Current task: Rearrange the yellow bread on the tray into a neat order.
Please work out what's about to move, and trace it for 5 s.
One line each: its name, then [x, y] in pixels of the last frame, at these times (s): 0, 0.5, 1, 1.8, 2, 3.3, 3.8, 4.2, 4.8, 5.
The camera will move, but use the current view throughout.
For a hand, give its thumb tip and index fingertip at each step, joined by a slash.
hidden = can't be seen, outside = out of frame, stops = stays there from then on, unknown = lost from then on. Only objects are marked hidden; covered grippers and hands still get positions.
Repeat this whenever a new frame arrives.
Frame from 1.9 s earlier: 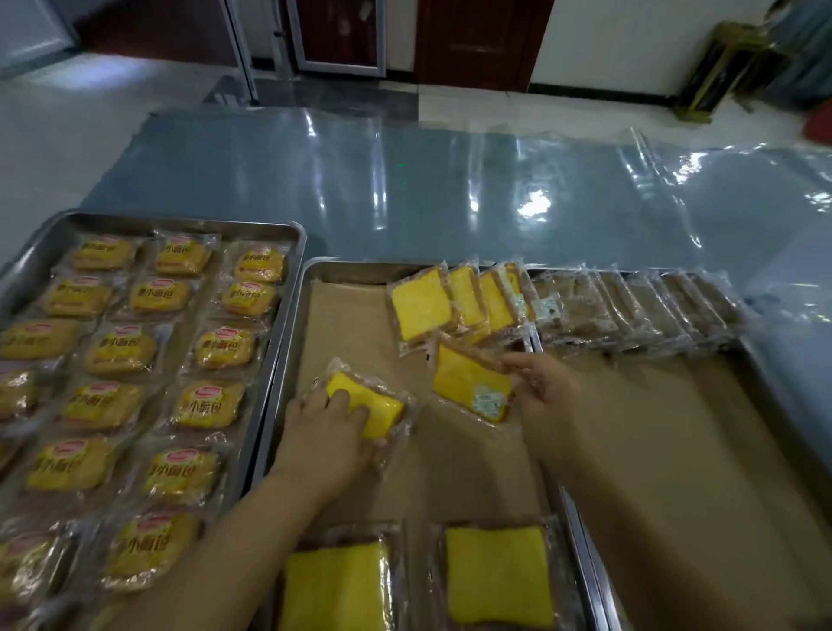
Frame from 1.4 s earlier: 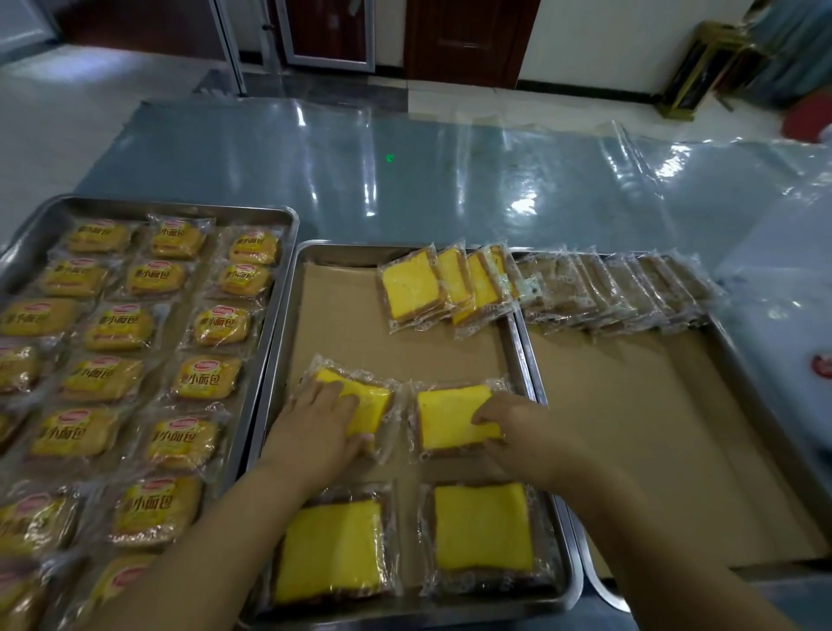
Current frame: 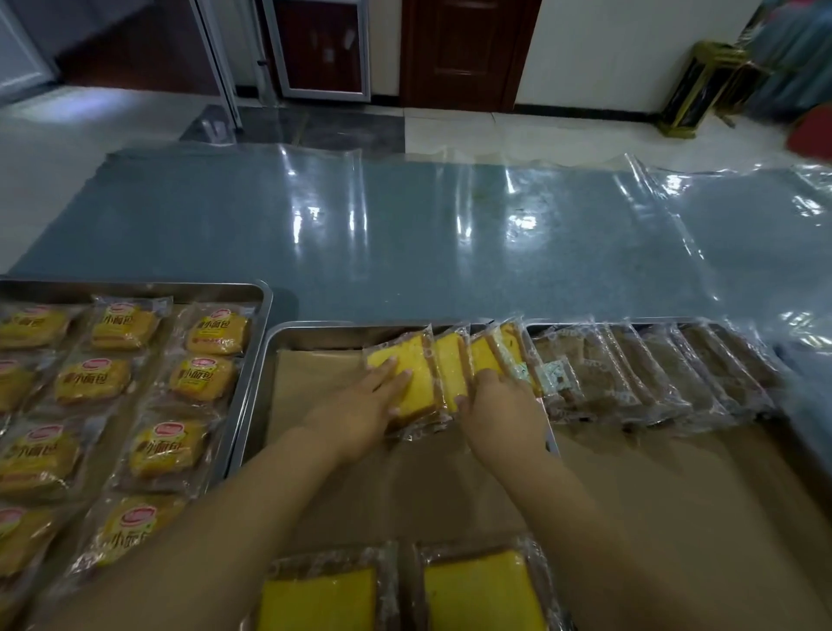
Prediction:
wrapped yellow bread slice: [403, 376] [351, 449] [331, 503] [330, 507] [330, 507] [330, 507] [330, 507] [332, 500] [330, 477] [326, 482]
wrapped yellow bread slice: [450, 368] [440, 392] [357, 398] [351, 397] [329, 392] [325, 389] [327, 374] stops
wrapped yellow bread slice: [484, 358] [484, 358] [484, 358] [468, 394] [462, 402] [452, 497] [452, 497] [448, 493] [455, 471] [456, 475]
wrapped yellow bread slice: [514, 349] [514, 349] [514, 349] [514, 349] [514, 349] [433, 397] [448, 365] stops
left hand: [399, 404]/[410, 363] [359, 475]/[346, 431] [322, 527]/[323, 484] [376, 440]/[375, 410] [369, 429]/[359, 403] [353, 431]/[355, 403] [356, 418]/[355, 387] [339, 497]/[345, 476] [342, 502]/[347, 466] [339, 531]/[341, 489]
right hand: [462, 389]/[478, 388] [486, 394]/[475, 371] [414, 381]/[403, 365] [483, 417]/[504, 383] [484, 434]/[507, 403] [437, 446]/[426, 405] [420, 420]/[435, 371] [431, 503]/[429, 466] [445, 501]/[436, 461] [457, 531]/[449, 492]

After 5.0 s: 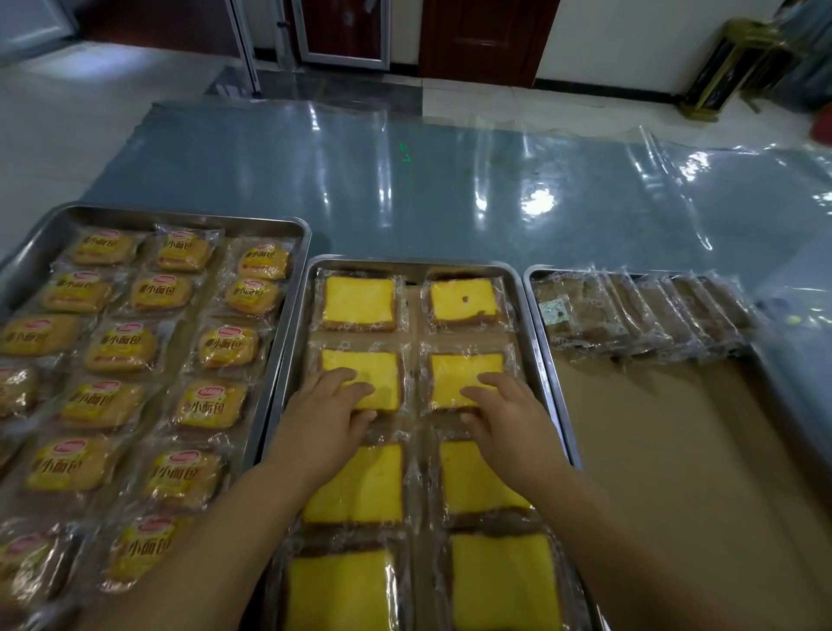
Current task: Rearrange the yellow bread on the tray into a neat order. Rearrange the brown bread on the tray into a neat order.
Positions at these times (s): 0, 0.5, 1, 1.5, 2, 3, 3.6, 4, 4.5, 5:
wrapped yellow bread slice: [338, 591] [338, 591] [351, 582] [348, 572] [336, 588] stops
wrapped yellow bread slice: [504, 582] [504, 582] [492, 565] [483, 575] [492, 582] stops
wrapped yellow bread slice: [354, 484] [356, 476] [354, 466] stops
wrapped yellow bread slice: [484, 476] [480, 467] [477, 460] stops
wrapped brown bread slice: [559, 310] [559, 310] [559, 310] [559, 310] [559, 310] [567, 305] [592, 319] [635, 417] [642, 536] [643, 565]
wrapped brown bread slice: [593, 311] [593, 311] [593, 311] [593, 311] [593, 311] [593, 311] [636, 324] [715, 390] [775, 527] [765, 558]
left hand: [372, 409]/[373, 382] [384, 502]/[381, 456] [391, 567]/[391, 519] outside/[398, 556] [457, 556]/[459, 516] [592, 351]/[590, 308] [614, 350]/[605, 311] [641, 404]/[628, 365] [670, 526]/[635, 487] [723, 589]/[683, 522]
right hand: [466, 415]/[461, 389] [462, 492]/[456, 455] [483, 551]/[483, 515] [468, 587]/[471, 523] [574, 513]/[574, 491] [629, 336]/[630, 326] [665, 343]/[674, 349] [778, 390]/[780, 391] [829, 478]/outside [804, 575]/[769, 514]

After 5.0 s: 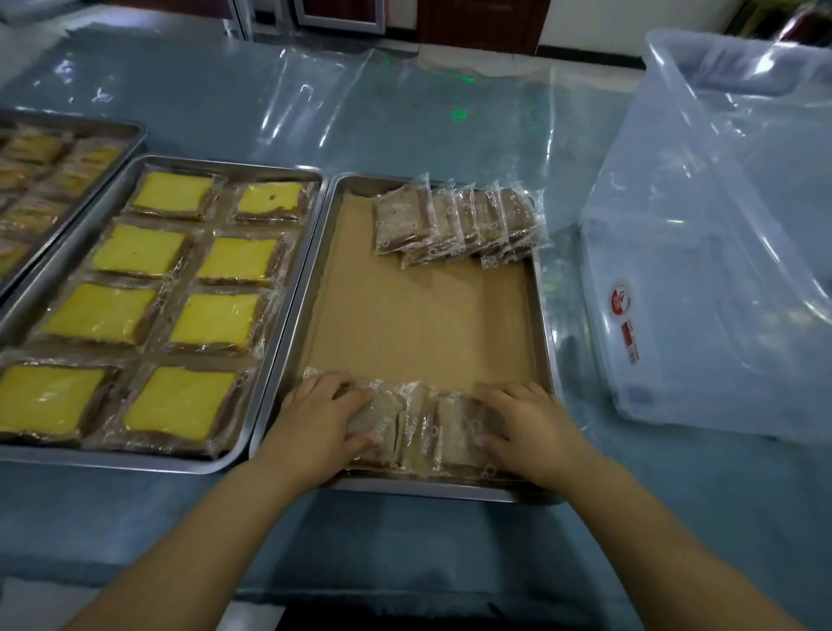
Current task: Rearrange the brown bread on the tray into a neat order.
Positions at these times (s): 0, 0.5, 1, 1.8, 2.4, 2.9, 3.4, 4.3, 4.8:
wrapped brown bread slice: [358, 424] [354, 444] stops
wrapped brown bread slice: [477, 431] [482, 454] stops
wrapped brown bread slice: [402, 217] [402, 217] [404, 209] [380, 298] [371, 330] [371, 342] stops
wrapped brown bread slice: [438, 224] [438, 224] [439, 221] [478, 283] [468, 340] [468, 347] stops
wrapped brown bread slice: [464, 220] [464, 220] [464, 220] [464, 220] [464, 220] [464, 220] [446, 217] [405, 221] [390, 271]
wrapped brown bread slice: [487, 216] [487, 216] [487, 216] [487, 216] [487, 216] [487, 216] [487, 216] [476, 219] [417, 224]
left hand: [382, 430]/[378, 380] [386, 354]/[380, 335] [385, 230]/[392, 204] [406, 322]/[390, 311] [378, 349]/[380, 332] [390, 333]/[383, 323] [441, 255]/[444, 226] [381, 215]/[395, 203] [371, 273]/[375, 253]
right hand: [473, 431]/[469, 383] [470, 347]/[475, 327] [443, 237]/[456, 229] [524, 268]/[500, 252] [479, 340]/[470, 313] [473, 337]/[468, 318] [490, 228]/[504, 216] [500, 229]/[503, 210] [460, 232]/[442, 221]

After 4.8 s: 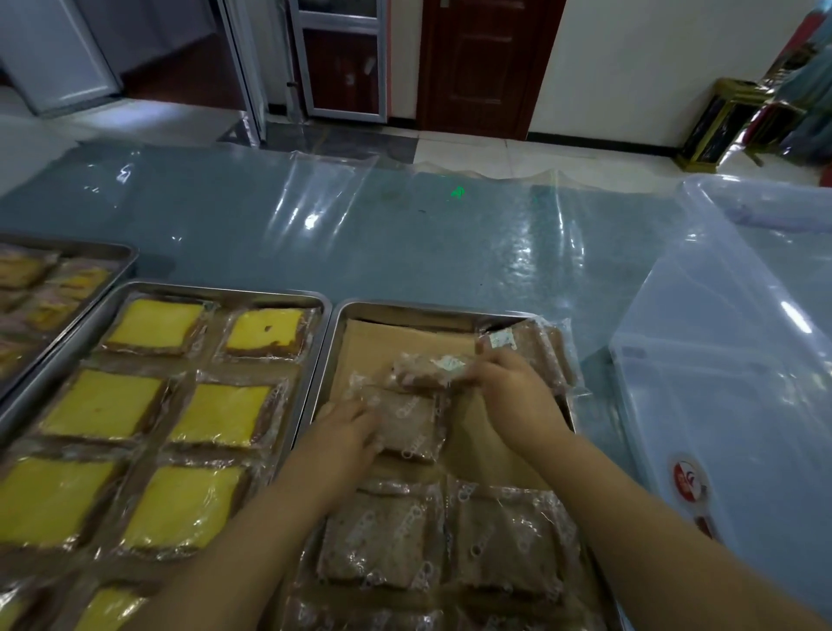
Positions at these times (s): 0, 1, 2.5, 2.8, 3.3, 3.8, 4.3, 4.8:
wrapped brown bread slice: [400, 420] [386, 430] [389, 429] [379, 434] stops
wrapped brown bread slice: [433, 371] [397, 337] [389, 355] [389, 355] [389, 355] [390, 353] [390, 353] [393, 346]
wrapped brown bread slice: [520, 353] [520, 353] [510, 371] [486, 387] [485, 436] stops
wrapped brown bread slice: [555, 354] [555, 354] [555, 354] [555, 354] [555, 354] [524, 337] [488, 368] [491, 352]
left hand: [380, 434]/[383, 405] [370, 449]/[375, 431] [417, 422]/[412, 395] [411, 447]/[406, 409] [402, 427]/[402, 409] [404, 391]/[403, 362] [400, 386]/[401, 363] [409, 381]/[408, 357]
right hand: [484, 383]/[462, 369] [437, 342]/[429, 342] [544, 385]/[549, 363] [526, 394]/[501, 369] [531, 424]/[525, 398] [547, 357]/[543, 334] [513, 402]/[492, 369] [459, 381]/[481, 359]

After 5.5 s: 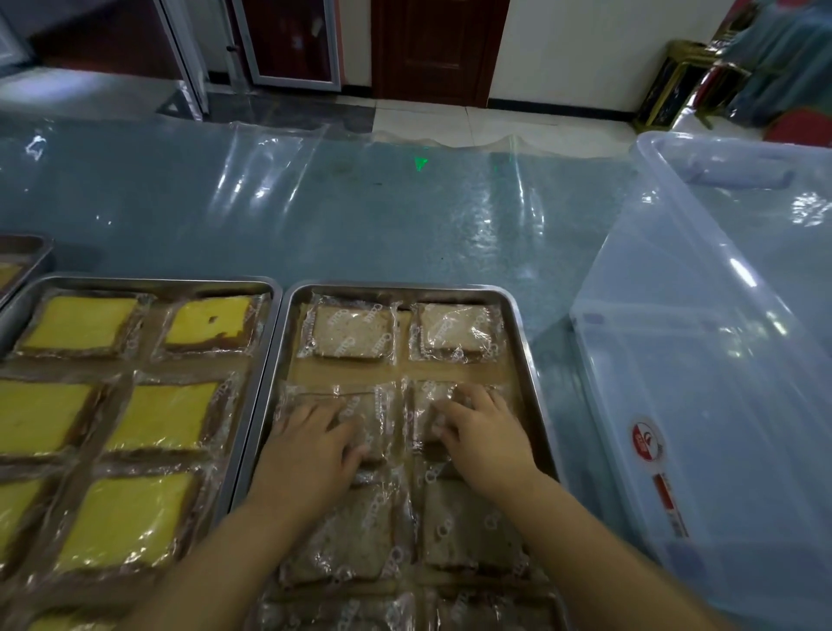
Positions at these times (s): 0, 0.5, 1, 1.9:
wrapped brown bread slice: [335, 615] [335, 615] [335, 615] [325, 595]
wrapped brown bread slice: [497, 614] [497, 614] [497, 614] [475, 588]
wrapped brown bread slice: [343, 531] [343, 531] [341, 517] [330, 544]
left hand: [364, 441]/[363, 418] [365, 425]/[365, 392] [365, 537]/[365, 495] outside/[362, 612]
right hand: [435, 421]/[430, 399] [455, 420]/[450, 400] [467, 527]/[462, 494] outside/[471, 588]

